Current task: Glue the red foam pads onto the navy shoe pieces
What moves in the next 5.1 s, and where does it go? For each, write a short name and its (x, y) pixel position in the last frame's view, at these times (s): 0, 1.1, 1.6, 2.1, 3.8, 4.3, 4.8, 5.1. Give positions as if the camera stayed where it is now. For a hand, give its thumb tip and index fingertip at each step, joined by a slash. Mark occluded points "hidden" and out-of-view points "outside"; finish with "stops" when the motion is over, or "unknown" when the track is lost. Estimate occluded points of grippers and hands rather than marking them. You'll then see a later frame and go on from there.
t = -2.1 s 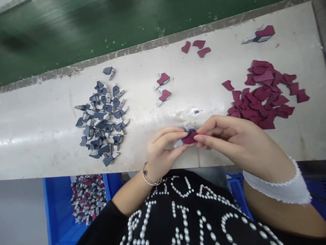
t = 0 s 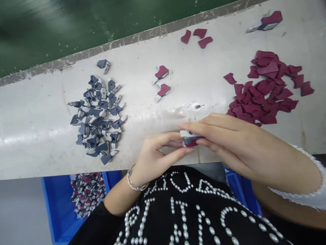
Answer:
navy and white shoe piece: (190, 137) (189, 149) (185, 157) (138, 88) (144, 67) stops
red foam pad: (192, 143) (191, 153) (159, 110) (138, 83) (143, 64) stops
clear glue bottle: (192, 109) (192, 109) (192, 109) (192, 109) (231, 99) (224, 107) (213, 106) (212, 108)
navy and white shoe piece: hidden hidden hidden hidden (167, 117) (175, 122) stops
left hand: (194, 154)/(193, 140) (197, 157)/(193, 153) (204, 173)/(191, 165) (146, 87)/(149, 99) (185, 129)/(167, 110) (188, 131)/(177, 114) (189, 128)/(179, 115) (188, 128)/(179, 115)
right hand: (198, 142)/(175, 133) (190, 155)/(175, 147) (183, 163)/(170, 160) unknown

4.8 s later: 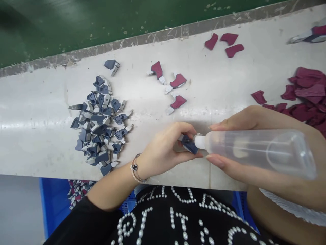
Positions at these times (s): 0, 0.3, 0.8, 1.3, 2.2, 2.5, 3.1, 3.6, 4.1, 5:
clear glue bottle: (257, 150) (256, 152) (260, 150) (257, 150) (264, 157) (267, 151) (267, 148) (263, 151) (240, 140) (217, 127)
navy and white shoe piece: (189, 144) (188, 144) (190, 143) (189, 143) (186, 138) (187, 139) (188, 143) (191, 146) (186, 135) (187, 136)
left hand: (207, 156)/(197, 138) (207, 156)/(197, 139) (206, 153)/(196, 136) (206, 154)/(196, 134) (198, 149)/(193, 130) (198, 149)/(194, 132) (199, 154)/(197, 133) (203, 159)/(202, 135) (195, 148)/(190, 127) (197, 148)/(187, 132)
right hand: (208, 156)/(216, 139) (207, 157)/(215, 140) (206, 153)/(218, 141) (204, 155)/(220, 141) (211, 163)/(218, 150) (215, 155)/(224, 145) (215, 149)/(224, 139) (217, 160)/(225, 141) unknown

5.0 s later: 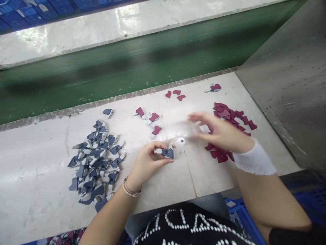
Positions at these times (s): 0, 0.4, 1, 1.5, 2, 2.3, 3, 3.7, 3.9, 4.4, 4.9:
navy and white shoe piece: (167, 152) (167, 152) (172, 169) (175, 168) (175, 164) (172, 162) (173, 162) (175, 163) stops
red foam pad: hidden (216, 106) (196, 170) (186, 177) (191, 170) (189, 104) (178, 103) stops
red foam pad: (203, 120) (203, 120) (203, 120) (203, 120) (203, 120) (203, 120) (200, 118) (191, 161) (187, 175) (177, 171) (179, 167)
left hand: (174, 160)/(167, 150) (173, 161)/(168, 150) (178, 178)/(171, 165) (183, 176)/(174, 167) (180, 171)/(173, 164) (175, 167)/(170, 161) (176, 167)/(171, 161) (179, 170)/(173, 163) (181, 170)/(175, 164) stops
right hand: (193, 132)/(189, 118) (209, 106)/(214, 106) (198, 175)/(191, 171) (187, 181)/(182, 179) (195, 167)/(199, 167) (191, 103)/(194, 106) (198, 120)/(202, 116) (197, 164)/(189, 159) (187, 173)/(185, 170) (178, 170)/(179, 169) (179, 166)/(182, 166)

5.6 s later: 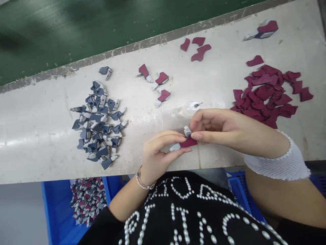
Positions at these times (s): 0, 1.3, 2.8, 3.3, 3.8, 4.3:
clear glue bottle: (191, 108) (191, 108) (191, 108) (191, 108) (185, 108) (242, 82)
navy and white shoe piece: (185, 137) (182, 142) (140, 91) (140, 87) stops
red foam pad: (188, 142) (183, 146) (142, 88) (141, 84) stops
navy and white shoe piece: (105, 71) (105, 71) (105, 71) (102, 72) (151, 93) (165, 118)
left hand: (190, 150)/(188, 140) (187, 152)/(179, 145) (148, 93)/(143, 107) (103, 77)/(106, 69) (153, 105)/(151, 86) (172, 120)/(174, 112)
right hand: (188, 137)/(190, 135) (193, 147)/(174, 140) unknown

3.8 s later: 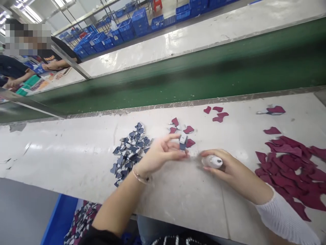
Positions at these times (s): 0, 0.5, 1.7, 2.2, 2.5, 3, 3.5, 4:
clear glue bottle: (211, 161) (254, 163) hidden (241, 173) (237, 173) (236, 174) (246, 178) (249, 173)
navy and white shoe piece: (183, 142) (192, 164) (201, 173) (203, 176) (203, 177) (202, 175) stops
left hand: (185, 152)/(183, 136) (198, 167)/(200, 160) (205, 184)/(202, 170) (209, 191)/(205, 174) (209, 191)/(205, 174) (208, 191)/(205, 173) (205, 186)/(203, 171) (206, 188)/(203, 172)
right hand: (206, 166)/(204, 155) (249, 169)/(242, 153) unknown

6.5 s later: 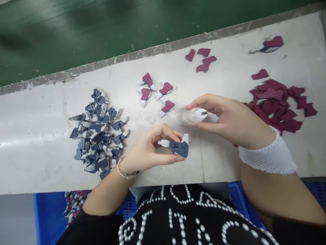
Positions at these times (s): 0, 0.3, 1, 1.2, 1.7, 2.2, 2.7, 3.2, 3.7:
navy and white shoe piece: (178, 147) (182, 148) (181, 141) (179, 137) (181, 136) (183, 139) (183, 142) (185, 145) (185, 148)
red foam pad: hidden (238, 130) (209, 155) (191, 148) (184, 141) (187, 140) (188, 143) (189, 150) (189, 152)
left hand: (184, 162)/(177, 145) (187, 161)/(180, 145) (188, 150)/(181, 139) (185, 145)/(179, 136) (185, 145)/(186, 136) (189, 149)/(187, 136) (188, 153)/(186, 141) (191, 160)/(191, 147) (191, 164)/(192, 150)
right hand: (190, 122)/(188, 109) (237, 133)/(236, 126) (207, 161)/(203, 160) (192, 151)/(186, 145) (187, 139)/(193, 140) (189, 139)/(197, 141) (190, 139)/(202, 144) (187, 141)/(193, 150) (193, 144)/(198, 158)

